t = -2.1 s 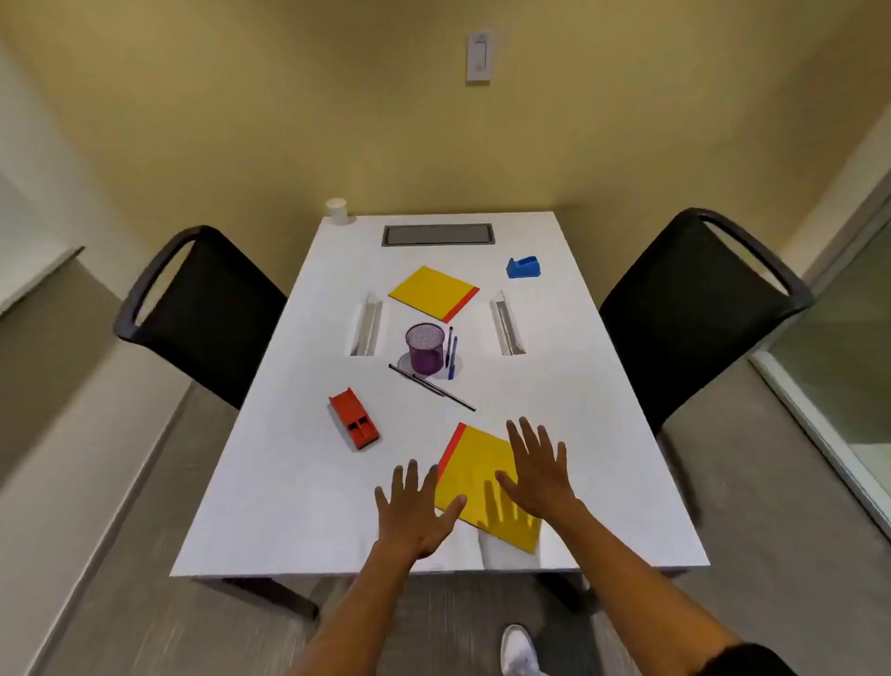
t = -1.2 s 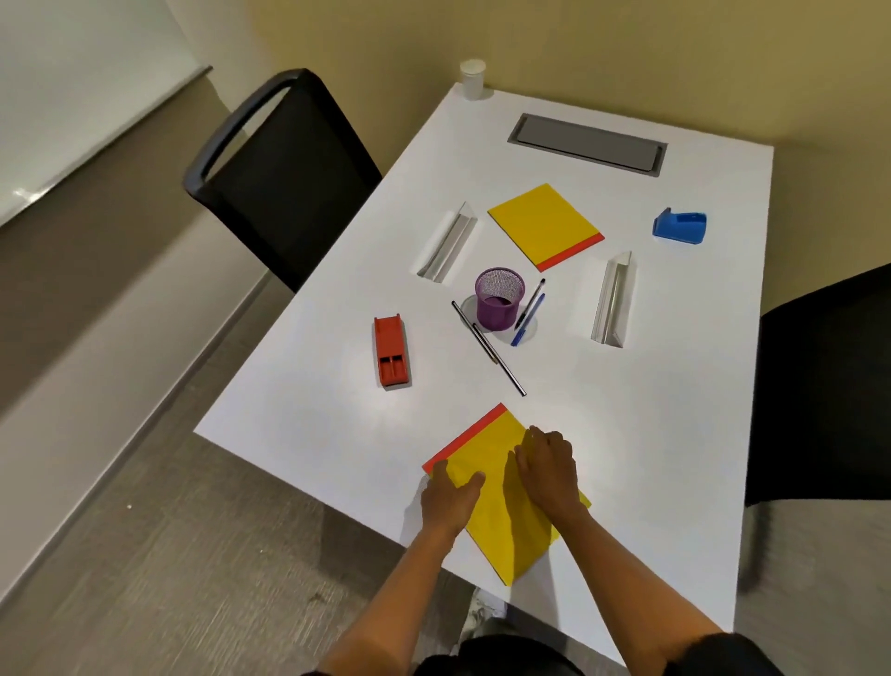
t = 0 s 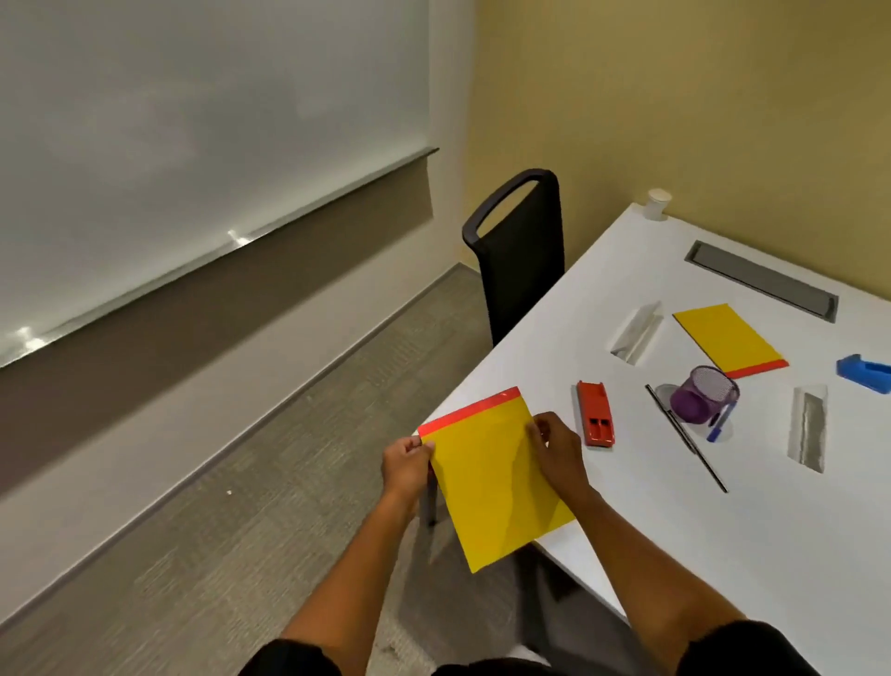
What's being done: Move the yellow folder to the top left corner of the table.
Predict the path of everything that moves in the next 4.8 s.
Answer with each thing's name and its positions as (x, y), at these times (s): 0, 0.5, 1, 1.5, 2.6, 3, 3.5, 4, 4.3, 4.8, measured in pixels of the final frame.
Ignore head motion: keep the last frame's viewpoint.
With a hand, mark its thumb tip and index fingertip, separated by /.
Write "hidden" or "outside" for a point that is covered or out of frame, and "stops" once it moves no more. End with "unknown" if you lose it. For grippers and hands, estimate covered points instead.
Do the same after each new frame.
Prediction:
yellow folder with red edge: (494, 477) (348, 387) (337, 273) (395, 208) (584, 165) (633, 179) (674, 202) (715, 230) (711, 244) (705, 254)
left hand: (431, 446)/(437, 452) (288, 357)/(294, 361) (296, 237)/(298, 239) (371, 181)/(371, 181) (562, 135)/(572, 136) (618, 147)/(631, 148) (668, 163)/(680, 166) (713, 190)/(720, 197) (711, 206)/(717, 214) (707, 217)/(713, 226)
right hand: (532, 425)/(530, 427) (376, 341)/(381, 343) (363, 255)/(361, 258) (415, 200)/(416, 202) (588, 164)/(590, 165) (628, 179)/(629, 172) (670, 198)/(679, 205) (716, 228)/(724, 238) (714, 243)/(720, 253) (707, 257)/(709, 264)

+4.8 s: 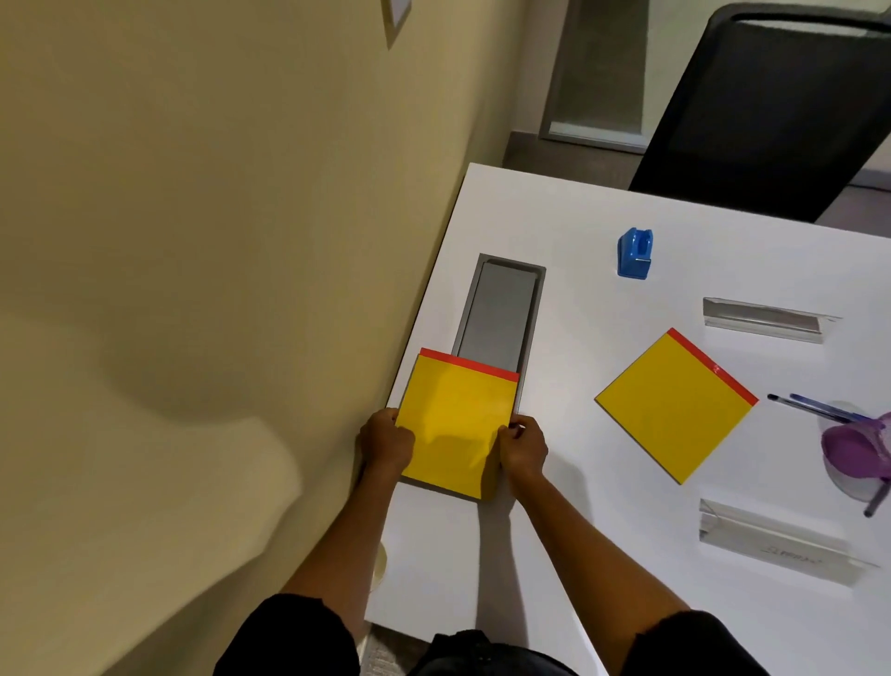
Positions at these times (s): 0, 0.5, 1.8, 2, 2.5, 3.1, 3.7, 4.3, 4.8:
yellow folder with red edge: (455, 422) (453, 424) (414, 411) stops
left hand: (397, 436)/(403, 418) (421, 446)/(407, 417) (454, 458)/(429, 412) (484, 482)/(461, 419) (585, 503)/(566, 432) (635, 445)/(626, 392) (650, 410)/(632, 368) (641, 388)/(629, 353) (627, 386)/(613, 352)
right hand: (511, 428)/(510, 420) (505, 434)/(503, 423) (515, 440)/(557, 401) (536, 464)/(585, 420) (631, 503)/(697, 469) (690, 441)/(741, 422) (715, 419)/(747, 417) (727, 420)/(749, 423) (739, 422)/(731, 408)

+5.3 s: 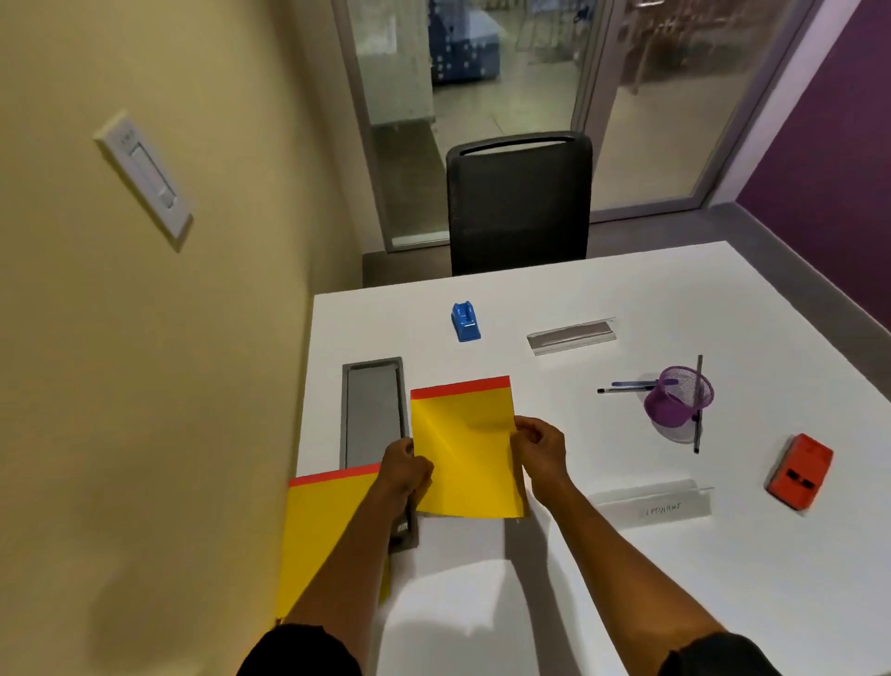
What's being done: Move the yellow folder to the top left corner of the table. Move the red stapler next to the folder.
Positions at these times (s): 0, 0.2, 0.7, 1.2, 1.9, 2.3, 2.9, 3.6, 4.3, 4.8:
yellow folder with red edge: (466, 447) (438, 465) (380, 521) (366, 536) (358, 533) (347, 535) (334, 537) stops
left hand: (426, 474)/(426, 456) (387, 496)/(387, 472) (321, 557)/(318, 524) (308, 573)/(296, 532) (344, 573)/(332, 535) (338, 574)/(321, 541) (341, 583)/(320, 552) (411, 540)/(374, 501) outside/(591, 600) outside
right hand: (518, 436)/(512, 425) (490, 457)/(482, 442) (429, 509)/(420, 506) (410, 521)/(409, 502) (394, 525)/(402, 503) (385, 532)/(391, 509) (369, 540)/(378, 510) (445, 494)/(472, 442) (693, 670)/(766, 609) outside

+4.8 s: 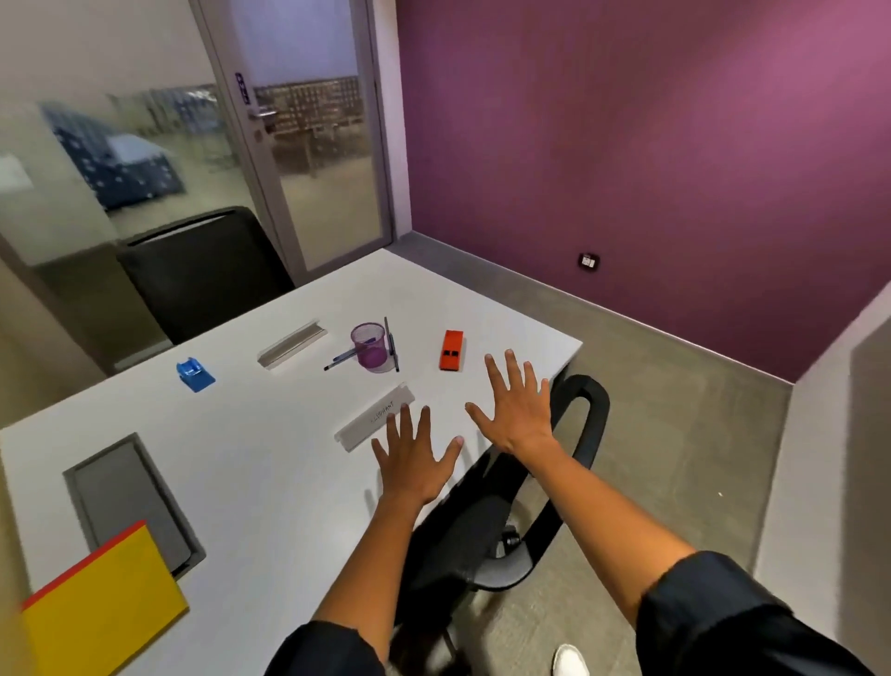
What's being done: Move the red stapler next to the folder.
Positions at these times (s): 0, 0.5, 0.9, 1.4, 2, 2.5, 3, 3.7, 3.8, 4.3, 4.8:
red stapler: (451, 350) (451, 350) (451, 350) (451, 350) (461, 355) (441, 348) (358, 392) (214, 487) (198, 489) (109, 502) (81, 514)
left hand: (459, 437)/(423, 406) (493, 374)/(456, 355) (493, 350)/(457, 342) (466, 357)/(434, 351) (464, 364)/(432, 362) (442, 362)/(404, 356) (348, 437)/(294, 433) (207, 576)/(133, 573) (189, 577)/(116, 574) (101, 550)/(53, 564) (105, 549)/(53, 557)
right hand: (466, 401)/(491, 355) (496, 346)/(509, 306) (490, 347)/(488, 309) (471, 351)/(454, 327) (472, 352)/(458, 342) (457, 341)/(439, 334) (379, 388)/(364, 377) (240, 490)/(222, 466) (221, 495)/(204, 470) (126, 506)/(113, 483) (86, 520)/(77, 491)

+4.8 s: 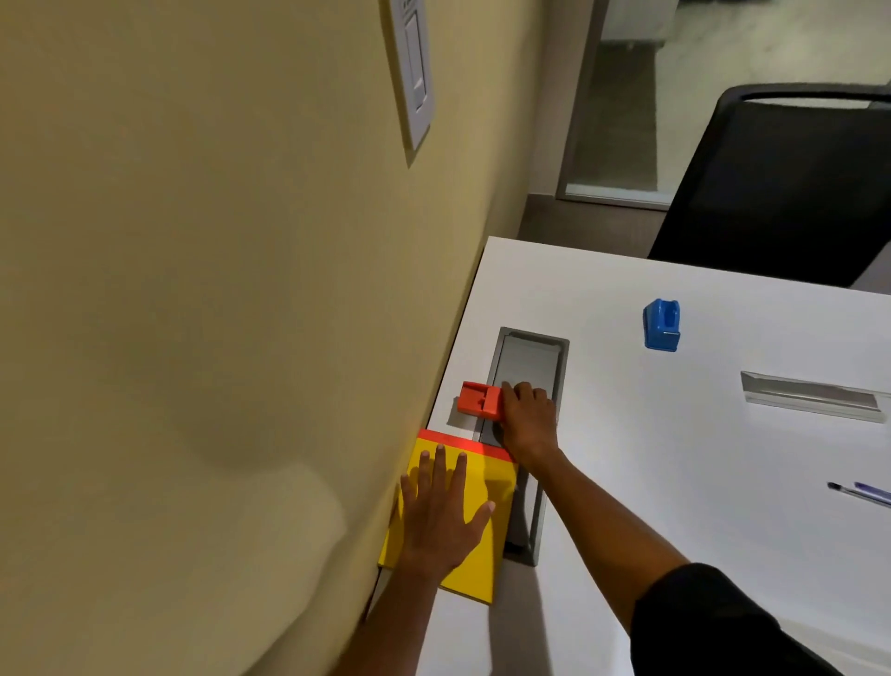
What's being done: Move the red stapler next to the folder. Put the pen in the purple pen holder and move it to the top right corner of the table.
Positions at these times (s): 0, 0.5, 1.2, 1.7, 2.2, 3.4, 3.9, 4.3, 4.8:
red stapler: (491, 403) (468, 398) stops
left hand: (490, 499)/(459, 449) (489, 482)/(457, 438) (491, 482)/(459, 433) (516, 549)/(481, 478) outside unknown
right hand: (492, 422)/(505, 384) (470, 422)/(478, 381) (468, 412)/(482, 369) (516, 474)/(550, 420) outside/(681, 640) unknown

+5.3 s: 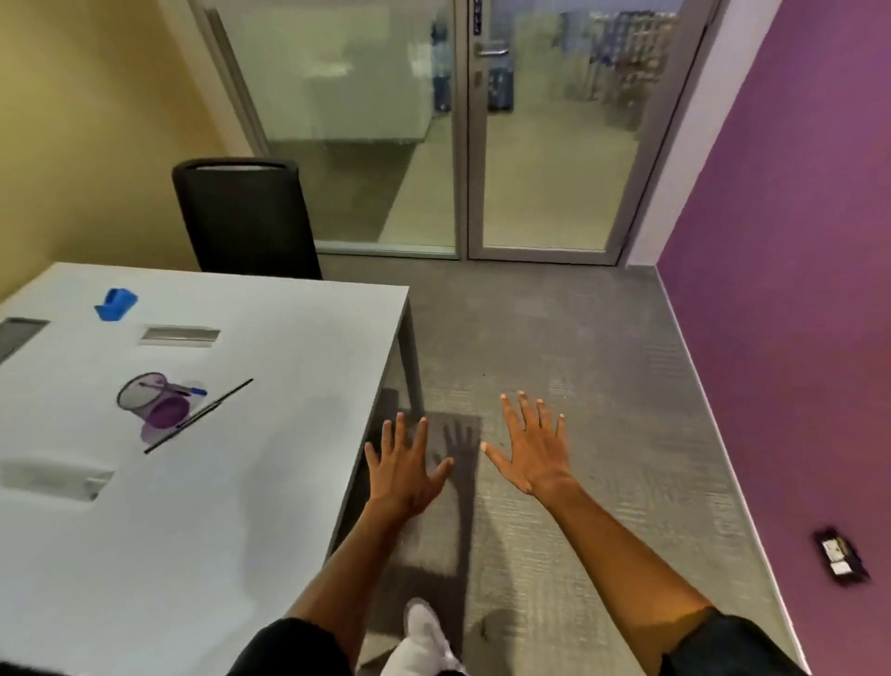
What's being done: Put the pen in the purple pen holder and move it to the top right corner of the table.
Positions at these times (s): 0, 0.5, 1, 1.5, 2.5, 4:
dark striped pencil: (182, 428) (182, 428) (182, 428) (182, 428) (187, 437) (179, 402)
dark striped pencil: (216, 403) (216, 403) (216, 403) (216, 403) (225, 404) (190, 377)
left hand: (450, 456)/(420, 416) (347, 398)/(312, 383) (250, 419)/(212, 426) (203, 410)/(162, 432) (196, 428)/(165, 424) (179, 383)/(177, 386)
right hand: (482, 442)/(506, 395) (361, 381)/(368, 336) (256, 398)/(243, 365) (203, 395)/(187, 387) (200, 417)/(200, 419) (162, 363)/(169, 362)

